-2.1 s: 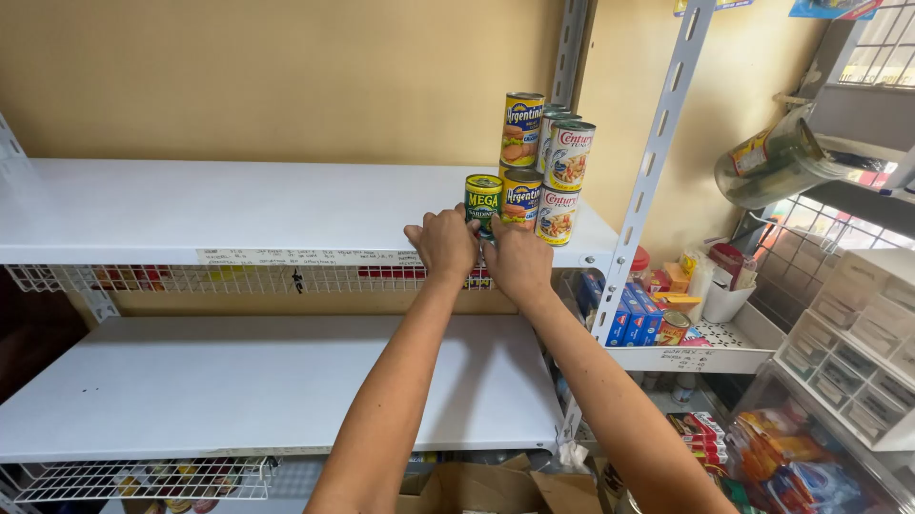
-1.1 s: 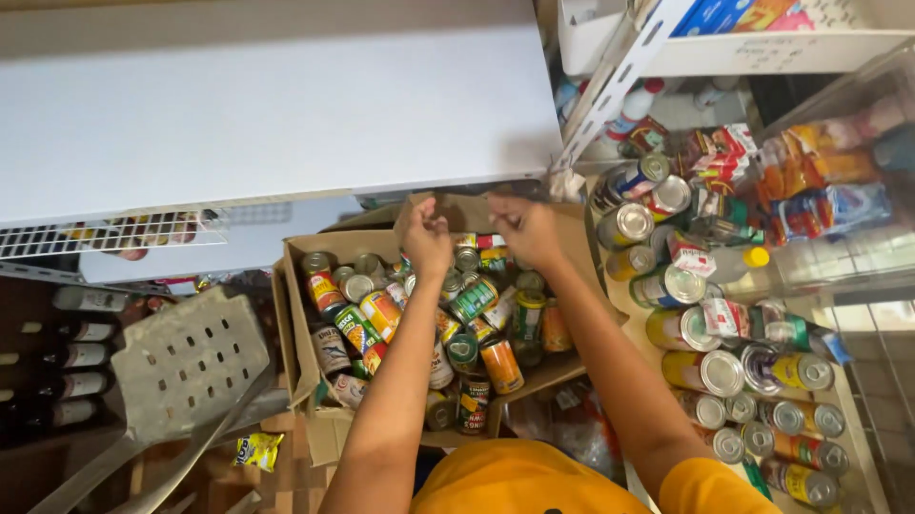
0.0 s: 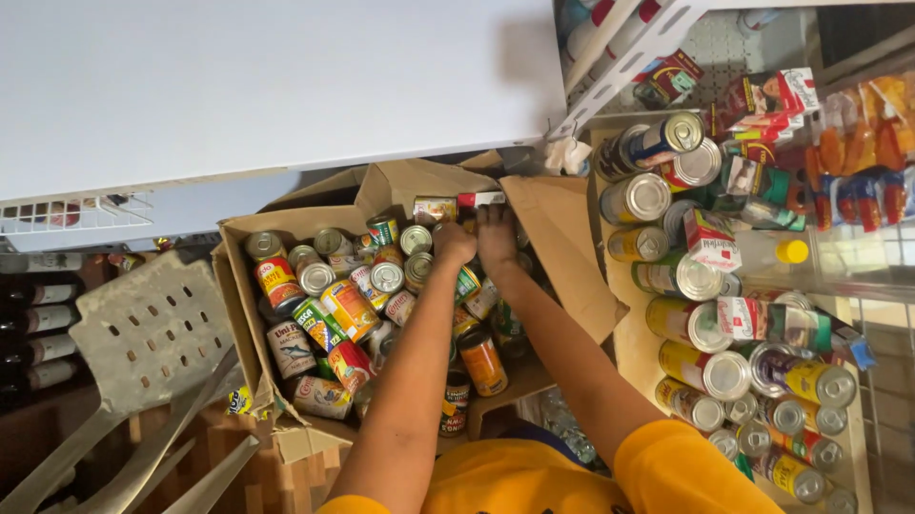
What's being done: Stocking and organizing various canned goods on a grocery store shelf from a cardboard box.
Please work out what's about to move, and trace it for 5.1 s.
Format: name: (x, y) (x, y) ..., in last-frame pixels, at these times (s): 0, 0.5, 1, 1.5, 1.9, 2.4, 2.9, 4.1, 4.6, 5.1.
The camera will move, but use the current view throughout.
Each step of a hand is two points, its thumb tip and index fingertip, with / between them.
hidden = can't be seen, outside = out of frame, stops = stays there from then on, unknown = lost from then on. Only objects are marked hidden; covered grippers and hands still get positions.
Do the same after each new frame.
green Mega corned sardines can: hidden hidden (468, 212) (474, 230) (508, 143) hidden hidden hidden hidden hidden
left hand: (468, 236)/(461, 240) (460, 229)/(459, 233) (468, 228)/(464, 222) (473, 238)/(452, 209) (506, 198)/(446, 102) unknown
right hand: (481, 232)/(484, 223) (465, 232)/(487, 230) (473, 238)/(473, 215) (482, 259)/(480, 223) (540, 225)/(531, 141) unknown

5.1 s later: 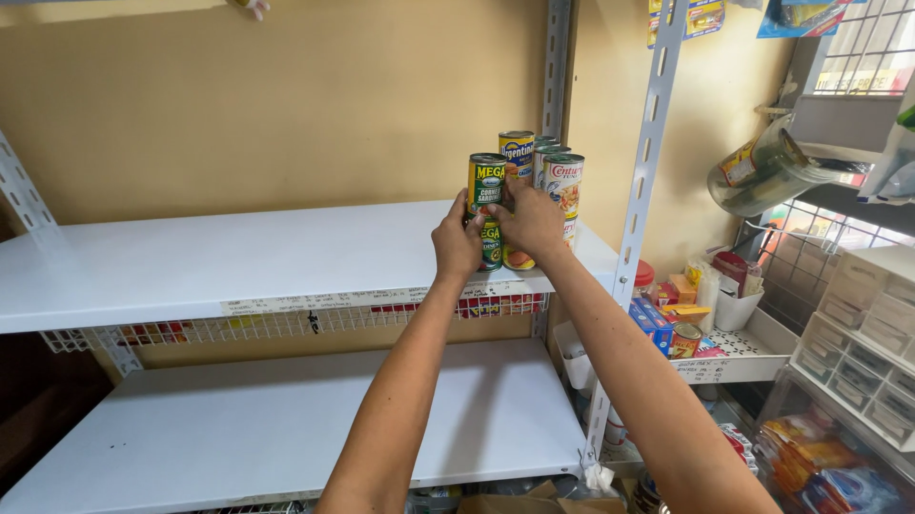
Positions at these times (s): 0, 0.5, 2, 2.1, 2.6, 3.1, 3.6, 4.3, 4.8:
white Century Tuna can: outside outside outside outside outside outside outside (526, 513) outside
left hand: (481, 216)/(466, 187) (480, 215)/(466, 190) outside outside outside outside outside outside/(509, 494) outside/(536, 513)
right hand: (491, 210)/(508, 195) (489, 209)/(508, 184) outside outside outside outside outside outside/(528, 511) outside

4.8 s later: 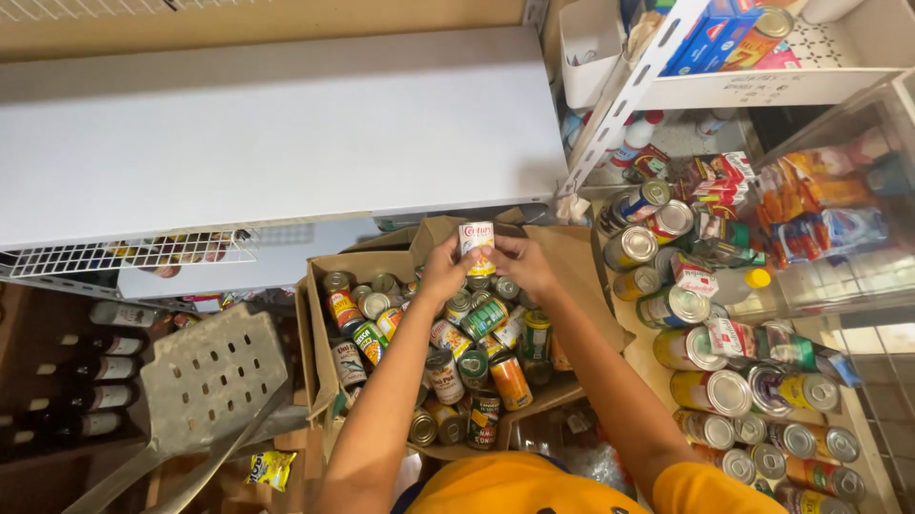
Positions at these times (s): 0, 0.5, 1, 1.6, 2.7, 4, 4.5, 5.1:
white Century Tuna can: (478, 247) (512, 237) (668, 50) outside outside outside outside hidden
left hand: (479, 250)/(475, 233) (514, 236)/(508, 218) (668, 56)/(658, 10) outside outside outside outside (486, 223)/(488, 204)
right hand: (484, 251)/(479, 242) (519, 238)/(512, 226) (675, 57)/(659, 34) outside outside outside outside (507, 216)/(517, 201)

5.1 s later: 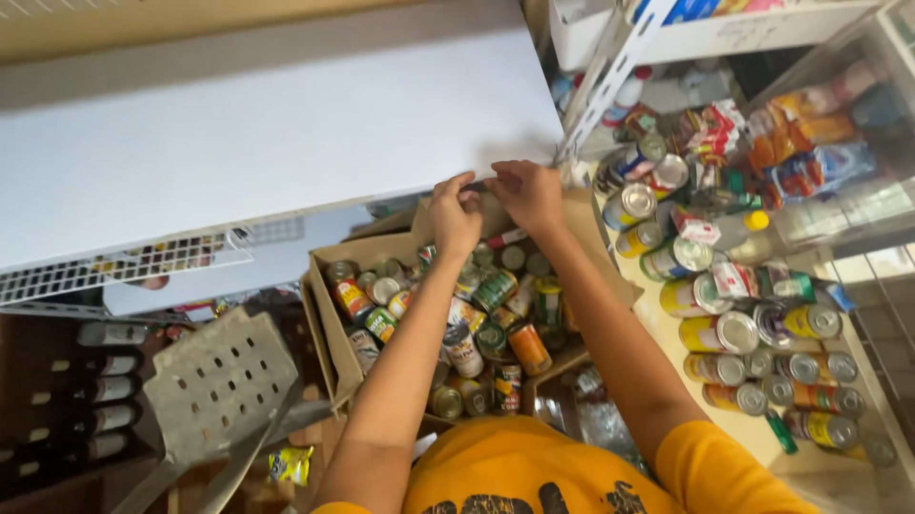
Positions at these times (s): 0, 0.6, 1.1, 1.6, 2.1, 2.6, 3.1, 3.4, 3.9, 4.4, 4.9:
red Young's Town sardines can: hidden hidden hidden (489, 224) (487, 237) (487, 235) (471, 240) (448, 247) (420, 226) (355, 43) outside
left hand: (469, 193)/(469, 173) (481, 250)/(484, 239) (487, 255)/(486, 238) (483, 241)/(471, 235) (487, 244)/(474, 236) (485, 240)/(472, 232) (474, 241)/(456, 238) (452, 248)/(441, 246) (420, 227)/(415, 216) (356, 50)/(344, 9) outside
right hand: (489, 182)/(497, 166) (510, 258)/(503, 240) (513, 262)/(491, 237) (497, 215)/(501, 213) (488, 231)/(491, 227) (491, 230)/(486, 229) (473, 238)/(469, 231) (450, 247)/(447, 236) (424, 226)/(422, 206) (365, 47)/outside outside

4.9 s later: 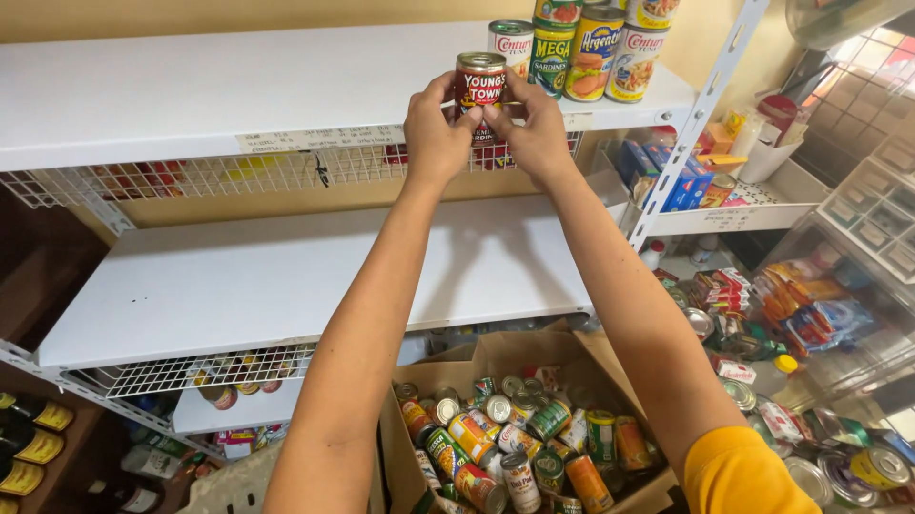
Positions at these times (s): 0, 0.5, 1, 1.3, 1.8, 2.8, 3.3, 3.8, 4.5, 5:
red Young's Town sardines can: (480, 96) (469, 83) (467, 82) (467, 77) (466, 82) (486, 68) stops
white Century Tuna can: (520, 441) (520, 441) (520, 441) (520, 441) (520, 441) (520, 441) (520, 441) (520, 441) (520, 441) (529, 415)
left hand: (477, 111)/(454, 73) (470, 99)/(447, 59) (459, 101)/(450, 92) (457, 97)/(448, 94) (459, 98)/(448, 97) (494, 209)/(477, 180) (506, 346)/(497, 335) (505, 395)/(500, 389) (504, 405)/(486, 390) (518, 433)/(495, 426)
right hand: (485, 113)/(501, 67) (473, 100)/(489, 55) (474, 92)/(490, 79) (473, 91)/(488, 87) (472, 96)/(488, 94) (506, 208)/(514, 194) (518, 345)/(527, 330) (535, 393)/(538, 375) (524, 430)/(519, 391) (524, 422)/(520, 389)

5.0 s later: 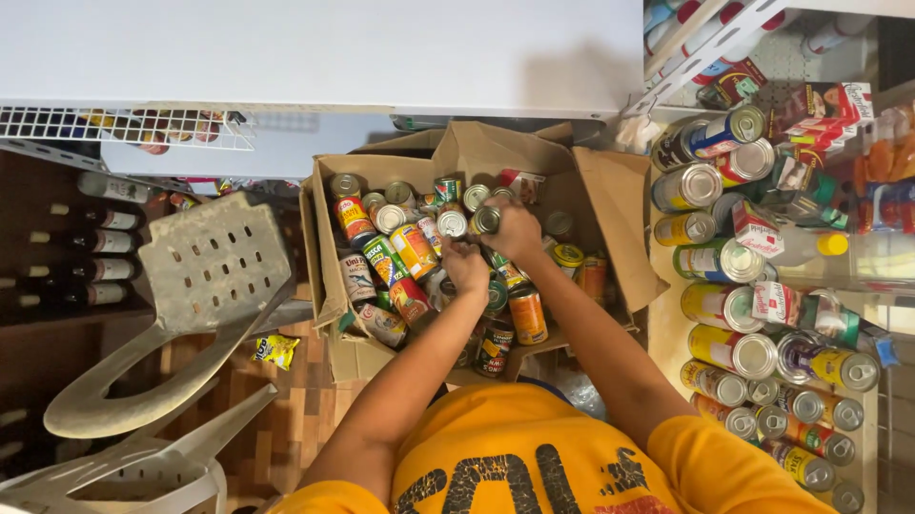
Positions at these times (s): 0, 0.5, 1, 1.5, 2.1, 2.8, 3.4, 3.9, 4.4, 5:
white Century Tuna can: (494, 244) (502, 212) (493, 199) (542, 47) hidden hidden hidden hidden hidden hidden
left hand: (475, 247)/(452, 233) (496, 212)/(497, 214) (498, 218)/(492, 200) (548, 92)/(533, 33) unknown
right hand: (483, 241)/(488, 202) (498, 243)/(530, 216) (508, 226)/(504, 210) (569, 103)/(567, 60) unknown

